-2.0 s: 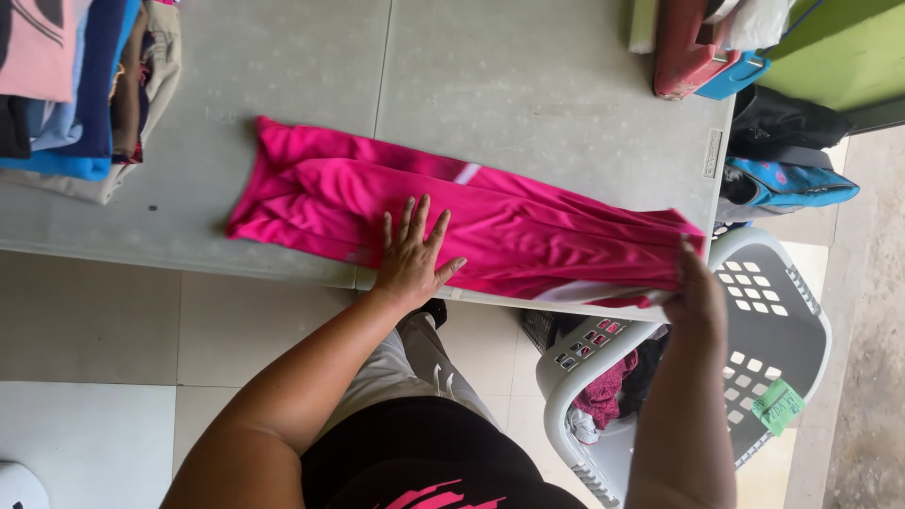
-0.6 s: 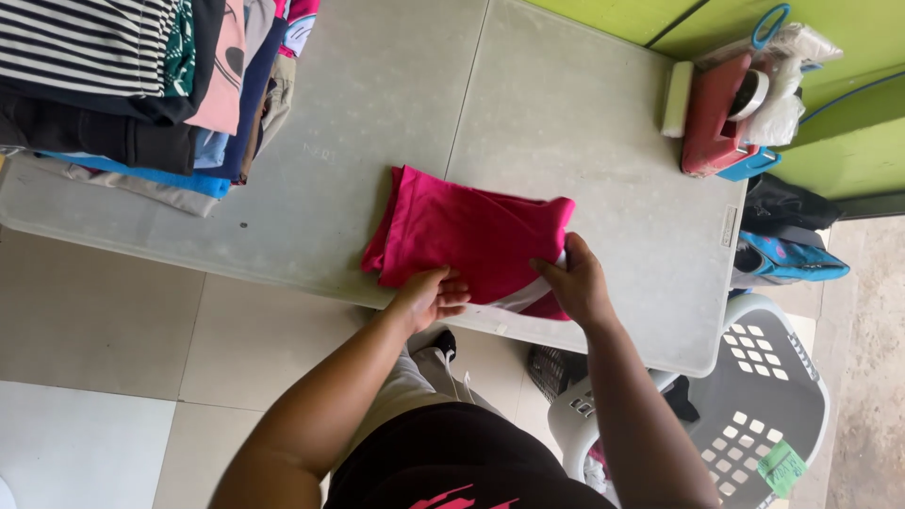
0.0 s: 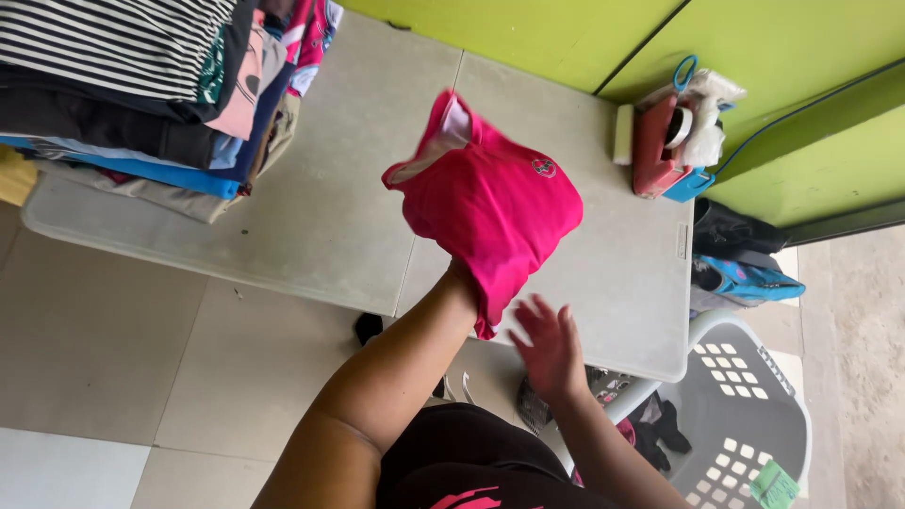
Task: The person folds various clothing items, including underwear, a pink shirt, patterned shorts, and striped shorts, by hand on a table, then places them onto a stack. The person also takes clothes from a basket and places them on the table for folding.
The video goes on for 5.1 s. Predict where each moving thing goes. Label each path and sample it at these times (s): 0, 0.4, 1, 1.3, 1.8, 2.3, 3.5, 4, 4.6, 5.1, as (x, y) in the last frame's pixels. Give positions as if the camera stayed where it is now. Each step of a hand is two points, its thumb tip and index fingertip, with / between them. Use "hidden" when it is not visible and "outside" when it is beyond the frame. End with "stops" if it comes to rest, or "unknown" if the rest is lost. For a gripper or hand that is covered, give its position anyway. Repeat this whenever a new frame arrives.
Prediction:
bright pink shirt: (488, 198) (497, 270) (248, 6) outside outside outside hidden hidden hidden hidden
maroon patterned shorts: (624, 431) (624, 431) (624, 431) (624, 431) (624, 431) (624, 431) (530, 500) outside (634, 477) (568, 268)
left hand: (487, 223)/(516, 228) (428, 204)/(475, 181) (177, 118)/(260, 107) outside outside outside outside/(573, 496) outside (660, 441)/(678, 435) (494, 248)/(498, 249)
right hand: (557, 315)/(533, 293) (609, 237)/(573, 207) outside outside outside (503, 210)/(520, 208) outside outside outside (656, 365)/(671, 362)

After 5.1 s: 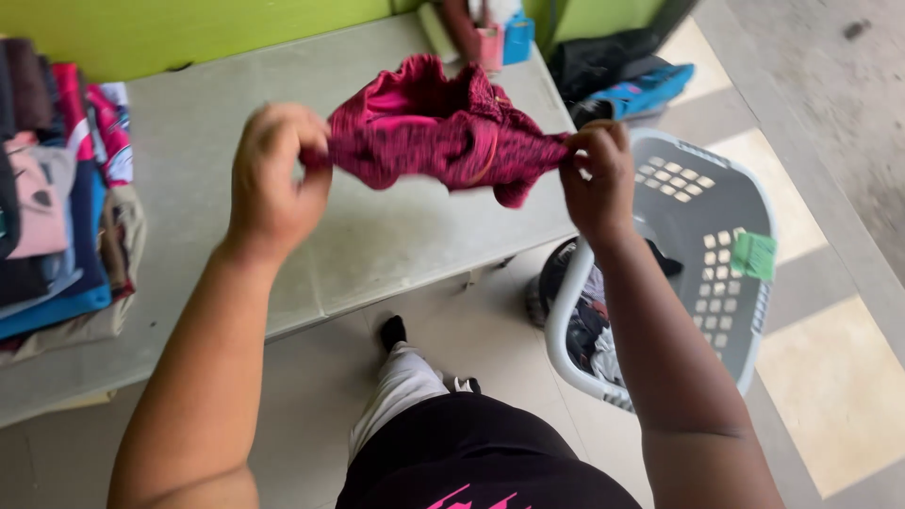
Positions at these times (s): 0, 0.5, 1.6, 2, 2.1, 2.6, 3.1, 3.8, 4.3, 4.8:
maroon patterned shorts: (445, 139) (378, 185) (281, 121) (287, 92) (279, 117) (277, 159) (341, 205) (298, 194) (308, 216) (290, 215)
left hand: (327, 155)/(320, 151) (334, 226)/(322, 217) (171, 71)/(164, 64) (100, 71)/(113, 59) (147, 86)/(138, 75) (262, 247)/(245, 243) (349, 286)/(349, 281) (256, 203)/(240, 185) (281, 159)/(248, 123) (200, 167)/(188, 152)
right hand: (557, 162)/(563, 149) (406, 201)/(414, 195) (402, 124)/(416, 93) (403, 7)/outside (385, 17)/(414, 3) (430, 178)/(422, 151) (420, 246)/(409, 224) (349, 134)/(327, 123) (284, 124)/(284, 103) (392, 199)/(378, 177)

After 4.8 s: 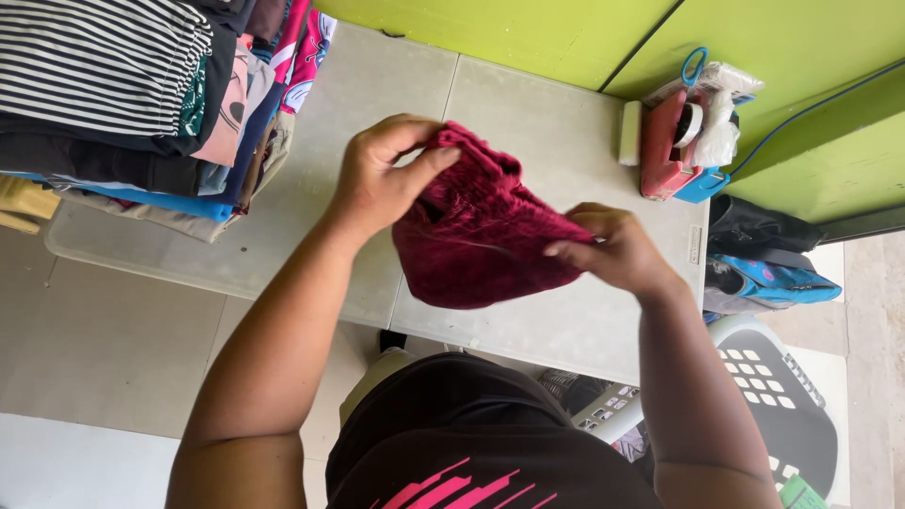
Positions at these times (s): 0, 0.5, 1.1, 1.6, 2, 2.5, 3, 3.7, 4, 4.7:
maroon patterned shorts: (478, 229) (518, 240) (431, 252) (342, 136) (140, 39) (179, 78) stops
striped tank top with black straps: hidden hidden hidden hidden hidden hidden hidden (613, 395) (613, 395) (606, 444)
left hand: (454, 155)/(453, 137) (431, 219)/(433, 203) (360, 315)/(344, 229) (24, 209)/(23, 192) outside outside (98, 39)/(88, 10) (416, 204)/(425, 183) (628, 426)/(644, 420) (582, 470)/(585, 462)
right hand: (553, 266)/(552, 240) (609, 207)/(625, 197) (387, 250)/(392, 229) (423, 9)/outside (214, 80)/(179, 71) (120, 46)/outside (111, 76)/(149, 17) (500, 404)/(527, 389) outside (589, 494)/(596, 488)

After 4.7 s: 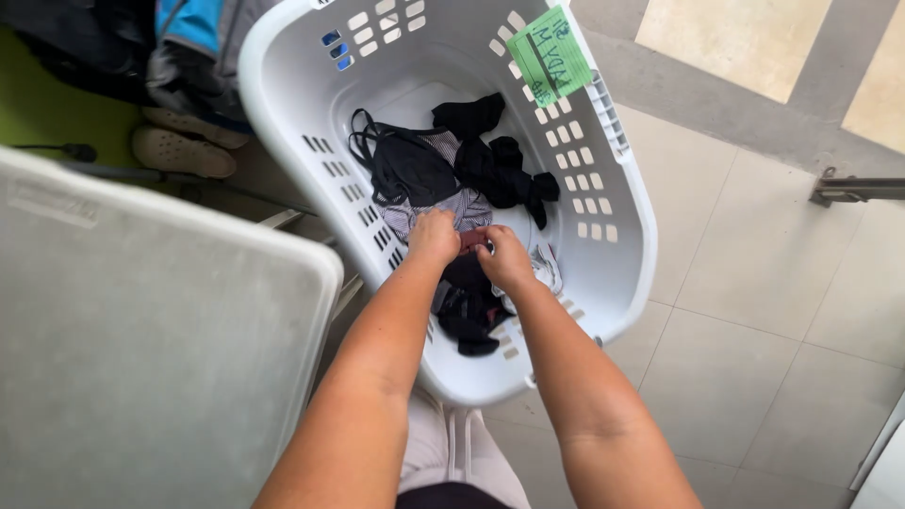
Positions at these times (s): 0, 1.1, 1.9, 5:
striped tank top with black straps: (427, 195) (331, 190) outside hidden
left hand: (454, 232)/(451, 217) (33, 405)/(87, 375) outside unknown
right hand: (478, 246)/(479, 228) (469, 244)/(480, 224) outside unknown

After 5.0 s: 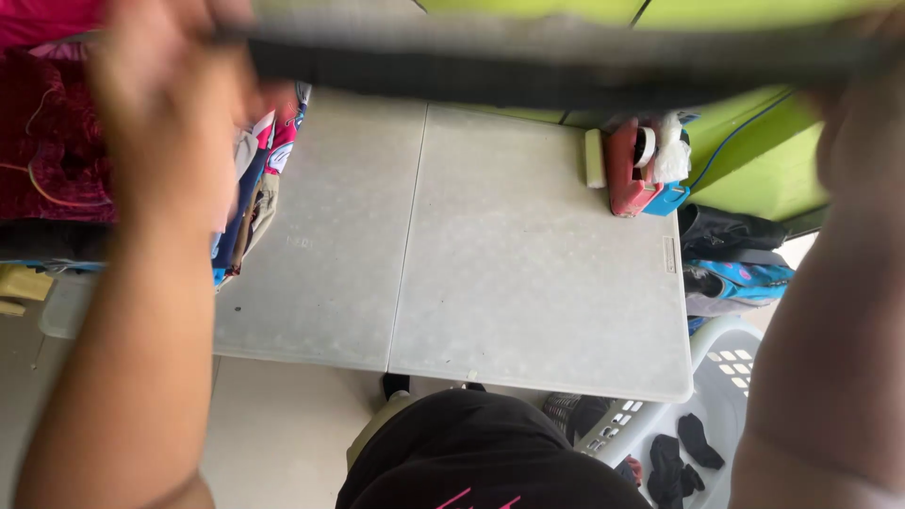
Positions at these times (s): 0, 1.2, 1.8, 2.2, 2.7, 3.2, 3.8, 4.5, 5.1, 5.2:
striped tank top with black straps: (537, 59) (457, 236) (451, 232) (449, 226) (453, 51) (457, 180) (462, 218) (468, 244) (475, 243) (479, 251)
right hand: (796, 99)/(816, 97) (521, 189)/(524, 194) (515, 166)/(527, 173) (529, 171)/(540, 159) (591, 27)/(604, 8) (543, 238)/(547, 212) (542, 295)/(535, 278) (538, 217)/(555, 209) (526, 234)/(550, 216) (539, 249)/(572, 240)

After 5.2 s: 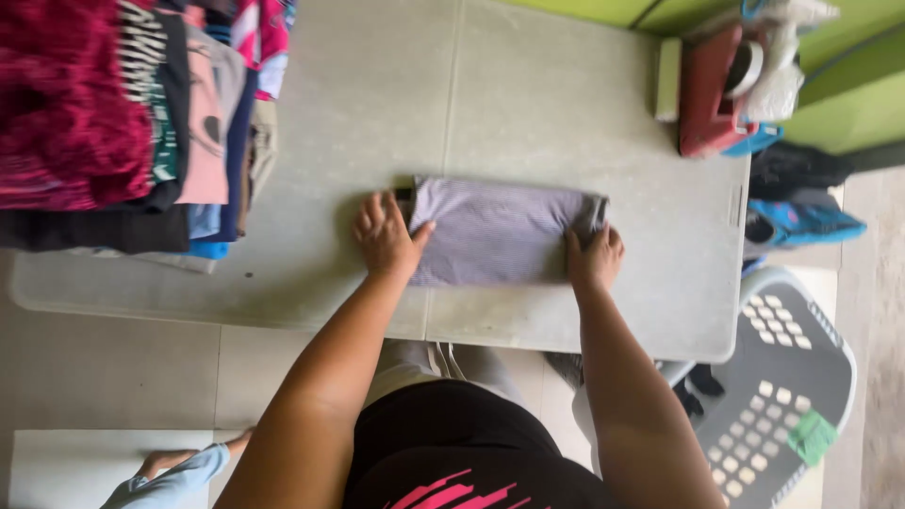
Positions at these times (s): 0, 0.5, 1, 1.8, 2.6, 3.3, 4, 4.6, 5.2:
striped tank top with black straps: (498, 233) (469, 321) (353, 260) outside outside hidden hidden hidden hidden
small black garment: hidden hidden hidden hidden hidden hidden (605, 496) (589, 448) (698, 442)
left hand: (430, 221)/(390, 193) (384, 300)/(343, 279) (156, 280)/(125, 228) outside outside (574, 314)/(597, 291) (636, 499)/(641, 486) (590, 454)/(596, 433) (683, 442)/(686, 431)
right hand: (568, 232)/(606, 222) (546, 314)/(569, 285) (537, 222)/(525, 197) outside outside (646, 360)/(671, 347) outside (579, 454)/(579, 460) (711, 479)/(705, 477)

